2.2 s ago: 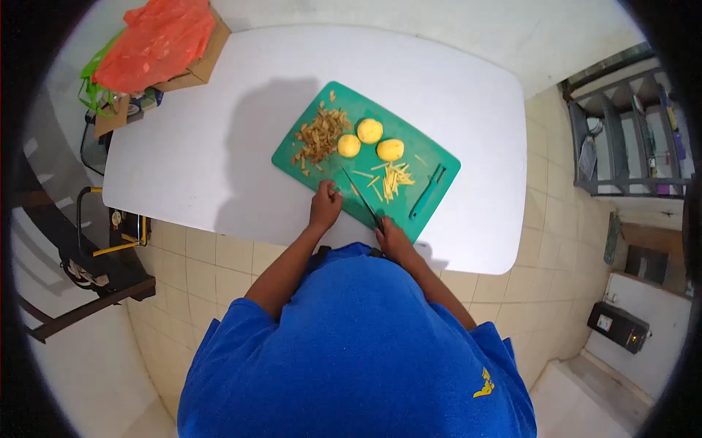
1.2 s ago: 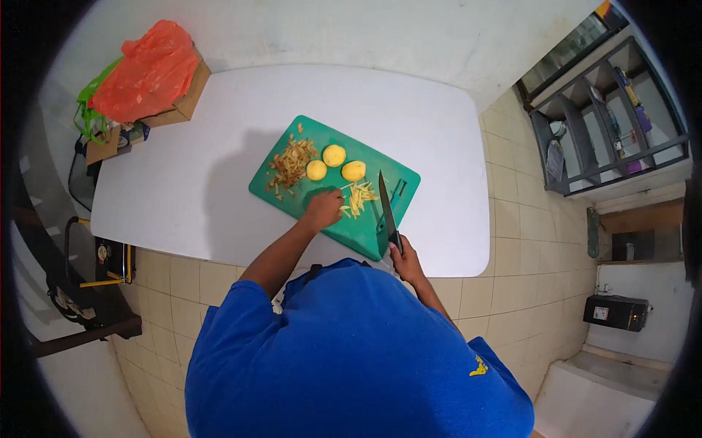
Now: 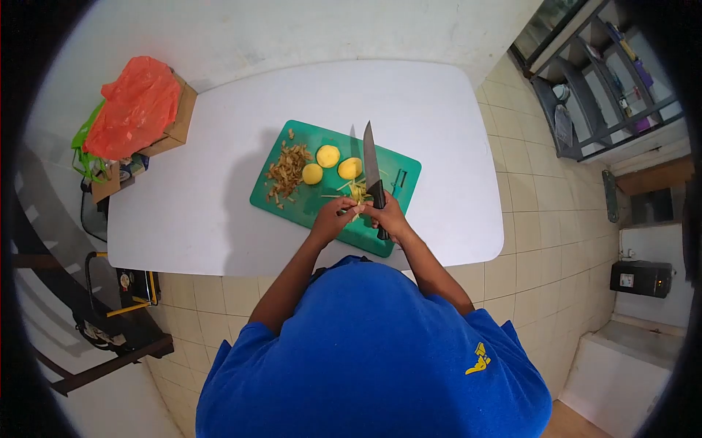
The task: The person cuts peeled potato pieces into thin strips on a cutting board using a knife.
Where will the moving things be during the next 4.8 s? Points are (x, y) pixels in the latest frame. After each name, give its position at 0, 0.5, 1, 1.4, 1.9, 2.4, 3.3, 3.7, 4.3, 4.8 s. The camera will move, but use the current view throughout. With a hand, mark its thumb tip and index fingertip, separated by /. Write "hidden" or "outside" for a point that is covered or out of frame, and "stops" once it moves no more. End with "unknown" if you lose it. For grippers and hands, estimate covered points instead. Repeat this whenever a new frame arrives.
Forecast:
black-handled kitchen knife: (374, 181) (367, 186) (374, 170) (423, 213) (433, 242) (382, 227) (338, 225) stops
peeled oblong potato: (350, 169) (350, 169) (350, 169) (353, 167) (358, 158) (308, 204) (319, 216) stops
left hand: (359, 209)/(356, 207) (353, 217)/(351, 213) (330, 199)/(325, 193) (350, 176)/(361, 156) (356, 162)/(367, 146) (319, 208)/(301, 197) (322, 225)/(314, 205) (318, 224)/(317, 212) stops
right hand: (360, 209)/(367, 197) (360, 217)/(363, 200) (366, 194)/(372, 187) (412, 236)/(417, 230) (419, 263)/(423, 258) (388, 253)/(390, 241) (349, 244)/(352, 231) (346, 244)/(351, 235) (349, 244)/(354, 238) (348, 246)/(355, 240)

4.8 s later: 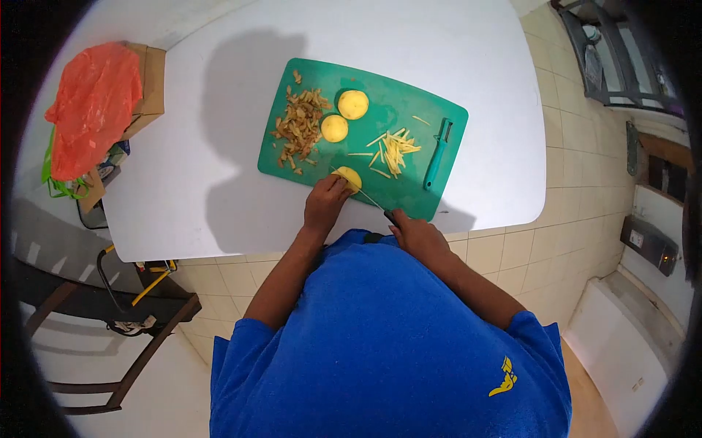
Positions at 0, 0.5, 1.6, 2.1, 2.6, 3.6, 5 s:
black-handled kitchen knife: (373, 201) (373, 202) (376, 201) (360, 189) (357, 186) (416, 191) (430, 200)
left hand: (348, 193)/(344, 181) (349, 193)/(344, 182) (348, 191)/(343, 180) (348, 190)/(344, 181) (349, 192)/(343, 183) (353, 198)/(340, 167) (351, 171)/(346, 166)
right hand: (393, 229)/(399, 217) (393, 228)/(404, 222) (395, 227)/(407, 221) (381, 215)/(392, 208) (377, 210)/(386, 202) (432, 216)/(432, 226) (443, 224)/(445, 227)

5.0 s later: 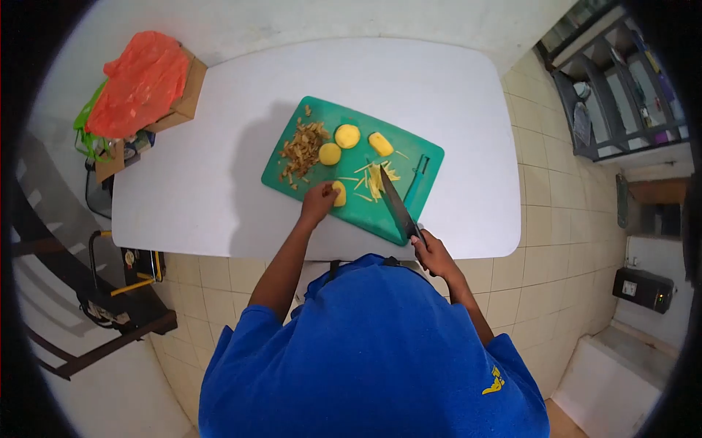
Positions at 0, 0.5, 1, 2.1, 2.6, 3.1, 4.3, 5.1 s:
black-handled kitchen knife: (403, 216) (347, 206) (341, 211) (337, 205) (333, 195) (342, 213) stops
potato slice: hidden hidden hidden hidden hidden hidden (337, 193) (353, 190)
left hand: (337, 189)/(335, 186) (326, 206)/(328, 192) (328, 204)/(330, 191) (329, 202)/(328, 190) (329, 203)/(329, 188) (329, 204)/(328, 190) (325, 200)/(325, 191) (325, 200)/(324, 192)
right hand: (413, 237)/(416, 244) (358, 231)/(367, 228) (344, 238)/(356, 239) (343, 230)/(354, 230) (339, 217)/(349, 215) (348, 237)/(359, 237) stops

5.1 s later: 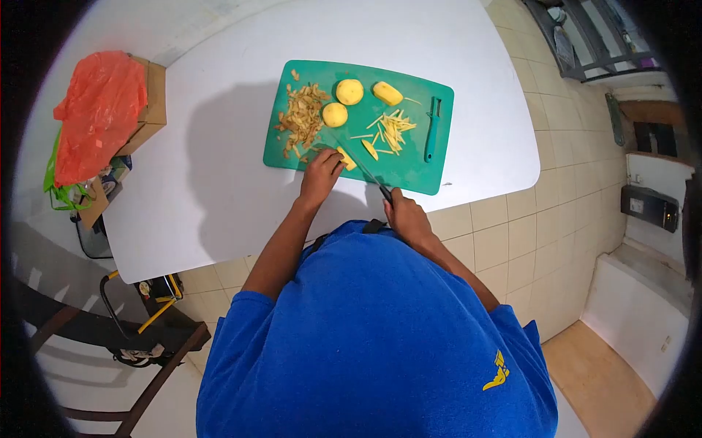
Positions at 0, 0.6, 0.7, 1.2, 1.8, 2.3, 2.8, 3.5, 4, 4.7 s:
black-handled kitchen knife: (370, 175) (359, 178) (359, 177) (360, 177) (350, 167) (352, 167) (366, 183) (369, 174) (363, 181) (358, 181)
right hand: (386, 202)/(396, 200) (375, 205)/(387, 202) (374, 206)/(386, 203) (375, 206)/(387, 204) (364, 192)/(376, 190) (365, 195)/(376, 192) (376, 208)/(388, 205) (381, 202)/(392, 202) (377, 208)/(387, 208) (371, 209)/(383, 209)

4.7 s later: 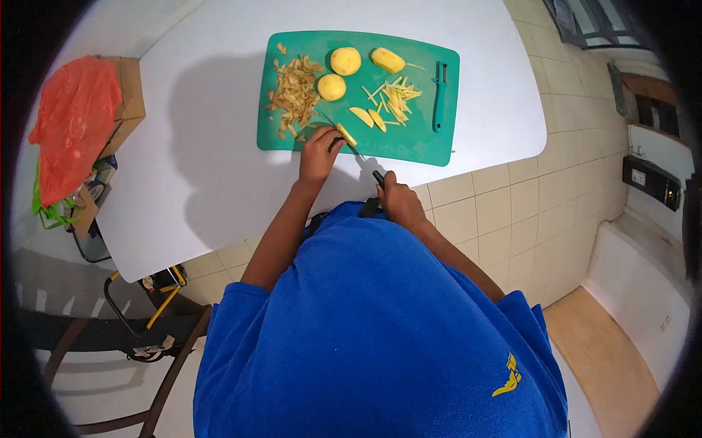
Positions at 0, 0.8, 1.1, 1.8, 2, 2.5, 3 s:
black-handled kitchen knife: (362, 158) (360, 152) (359, 150) (359, 151) (367, 161) (377, 148) (398, 153)
peeled oblong potato: (346, 135) (338, 126) (338, 126) (343, 135) (347, 142) (340, 138) (368, 141)
left hand: (344, 142)/(340, 135) (394, 138)/(395, 120) (391, 138)/(393, 121) (325, 136)/(321, 132) (332, 140)/(329, 139) (342, 142)/(334, 144) (369, 151)/(371, 130)
right hand: (377, 187)/(390, 186) (377, 183)/(390, 179) (375, 182)/(386, 179) (374, 179)/(384, 174) (383, 189)/(394, 184) (402, 179)/(415, 168) (426, 176)/(433, 160)

